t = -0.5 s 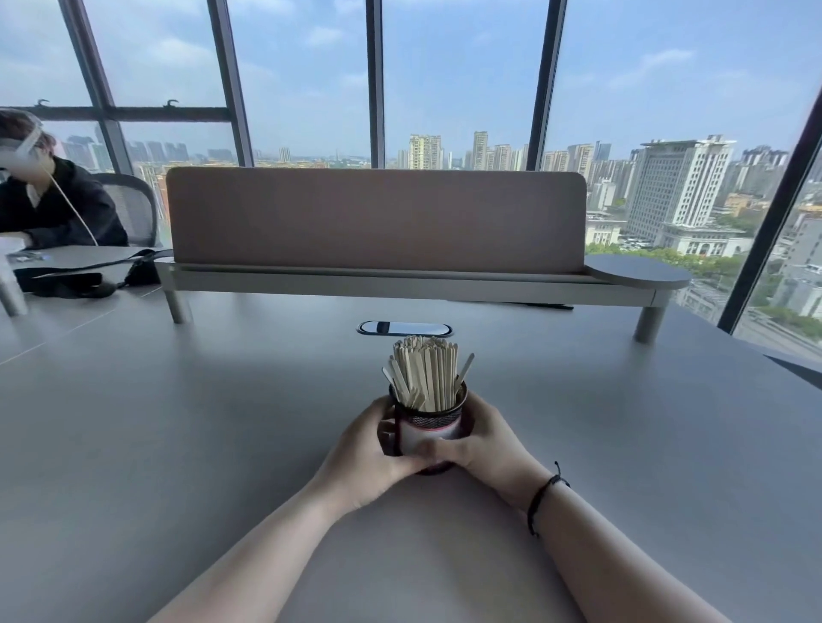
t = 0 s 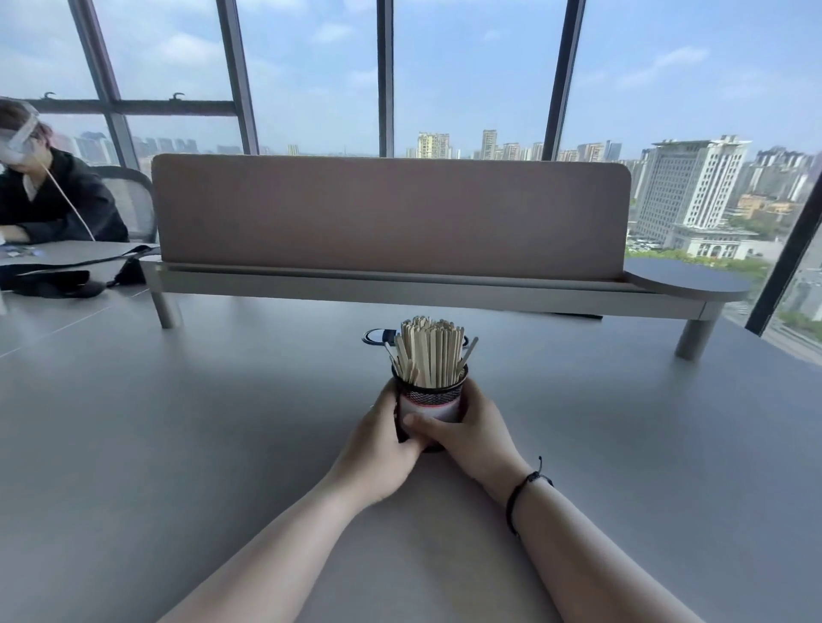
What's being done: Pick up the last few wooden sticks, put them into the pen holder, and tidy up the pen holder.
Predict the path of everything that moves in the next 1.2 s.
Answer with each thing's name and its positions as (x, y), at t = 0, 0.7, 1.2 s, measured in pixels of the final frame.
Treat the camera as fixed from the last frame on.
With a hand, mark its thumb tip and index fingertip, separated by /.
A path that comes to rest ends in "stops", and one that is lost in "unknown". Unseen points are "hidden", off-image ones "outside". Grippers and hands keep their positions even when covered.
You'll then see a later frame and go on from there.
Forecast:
black mesh pen holder with wooden sticks: (430, 397) (413, 335) (411, 331)
left hand: (431, 426)/(426, 381) (404, 362)/(393, 329) (403, 356)/(393, 325)
right hand: (406, 423)/(429, 384) (392, 351)/(411, 327) (392, 347)/(416, 328)

